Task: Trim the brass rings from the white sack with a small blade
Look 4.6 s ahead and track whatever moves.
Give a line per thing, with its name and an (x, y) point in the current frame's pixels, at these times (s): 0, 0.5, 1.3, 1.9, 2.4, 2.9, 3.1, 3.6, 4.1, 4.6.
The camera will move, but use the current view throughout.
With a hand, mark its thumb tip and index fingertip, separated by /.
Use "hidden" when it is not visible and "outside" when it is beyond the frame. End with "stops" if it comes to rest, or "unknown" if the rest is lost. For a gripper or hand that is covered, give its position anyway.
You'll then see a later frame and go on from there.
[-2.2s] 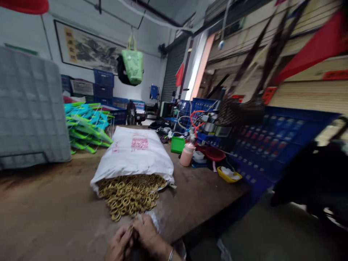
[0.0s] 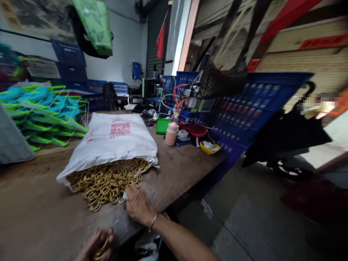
small blade with white handle: (125, 196) (125, 199) (125, 206) (127, 204) (124, 211) (125, 196) (125, 197) (120, 216) (117, 209) (121, 207)
bunch of brass rings: (101, 248) hidden hidden hidden hidden (98, 251) (96, 250) (94, 245) (93, 240) hidden
brass ring: hidden hidden (115, 214) (115, 216) (113, 221) hidden hidden hidden hidden hidden
brass ring: hidden hidden hidden hidden (121, 200) (123, 201) (123, 202) (110, 224) (108, 220) (108, 221)

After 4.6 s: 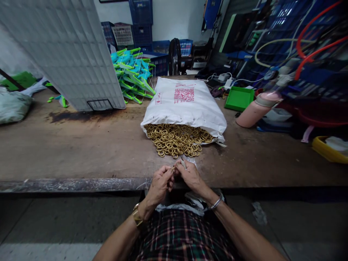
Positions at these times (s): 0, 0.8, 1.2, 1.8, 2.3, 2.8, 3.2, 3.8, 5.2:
small blade with white handle: (183, 163) (177, 171) (177, 158) (183, 158) (188, 159) (184, 165) (185, 163) (177, 172) (182, 154)
bunch of brass rings: hidden hidden (164, 185) (161, 179) (168, 173) (167, 172) hidden hidden (156, 165)
brass ring: hidden hidden hidden (179, 159) (180, 166) (177, 168) (177, 169) (174, 170) hidden
left hand: (174, 168)/(173, 173) (175, 175)/(173, 181) (168, 173)/(169, 177) (163, 167)/(164, 170) (178, 170)/(180, 166) (178, 168)/(177, 173) (176, 169)/(177, 174) (175, 168)/(173, 174) (166, 160)/(166, 159)
right hand: (177, 164)/(177, 169) (182, 176)/(176, 174) (176, 159)/(177, 157) (182, 160)/(180, 160) (181, 161)/(181, 161) (177, 165)/(181, 172) (178, 163)/(180, 172) (181, 176)/(176, 175) (173, 155)/(176, 161)

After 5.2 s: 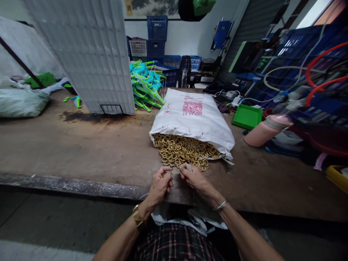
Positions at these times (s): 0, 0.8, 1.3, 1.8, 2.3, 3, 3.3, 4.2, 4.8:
small blade with white handle: (189, 167) (189, 173) (188, 174) (183, 179) (181, 180) (180, 173) (177, 164) hidden hidden
bunch of brass rings: (163, 175) (173, 180) hidden hidden hidden hidden (166, 193) hidden hidden
brass ring: (181, 170) (182, 174) (181, 177) (180, 177) (180, 178) (181, 180) hidden hidden hidden
left hand: (173, 172)/(172, 170) (182, 176)/(182, 178) (182, 177)/(180, 181) (181, 176)/(179, 181) (181, 177)/(178, 182) (179, 181)/(178, 188) (170, 179)/(171, 184) unknown
right hand: (180, 167)/(182, 173) (182, 171)/(184, 180) (181, 173)/(184, 179) (184, 183)/(181, 184) (184, 183)/(179, 184) (182, 176)/(179, 172) (178, 164)/(179, 164) unknown

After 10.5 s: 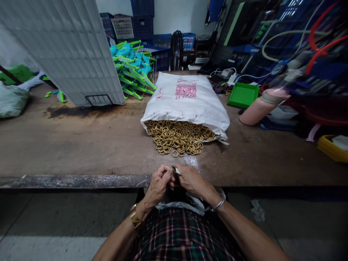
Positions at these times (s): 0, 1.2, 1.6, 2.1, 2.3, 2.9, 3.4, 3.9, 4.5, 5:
small blade with white handle: (177, 170) (184, 155) (181, 155) (178, 162) (178, 162) (182, 160) (186, 161) (177, 168) (172, 155) (170, 152)
brass ring: (173, 169) hidden hidden hidden hidden hidden hidden hidden (159, 182) (154, 180)
brass ring: (175, 154) (176, 157) (171, 161) (170, 160) (171, 161) (174, 163) (178, 165) (174, 166) (162, 169) (154, 170)
left hand: (173, 171)/(172, 177) (168, 163)/(169, 160) (171, 165)/(174, 162) (172, 164)/(169, 168) (170, 162)/(168, 167) (175, 163)/(174, 170) (176, 166)/(175, 171) (171, 165)/(171, 170) (163, 164)/(165, 174) (157, 165)/(158, 166)
right hand: (180, 173)/(176, 173) (178, 156)/(180, 160) (172, 159)/(176, 161) (172, 161)/(169, 157) (171, 162)/(169, 163) (174, 161)/(176, 166) (178, 162)/(178, 167) (177, 172)/(174, 175) (172, 157)/(170, 155) (169, 153)/(169, 155)

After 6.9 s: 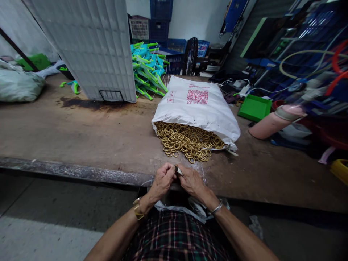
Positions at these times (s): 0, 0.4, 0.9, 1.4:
small blade with white handle: (178, 170) (180, 162) (178, 153) (185, 163)
brass ring: (176, 169) (179, 171) (167, 172) hidden
left hand: (176, 166)/(175, 174) (178, 171)/(177, 178) (168, 165)/(170, 166) (174, 164)/(173, 165)
right hand: (181, 175)/(176, 174) (183, 165)/(180, 163) (176, 155)/(179, 153) (178, 163)/(179, 165)

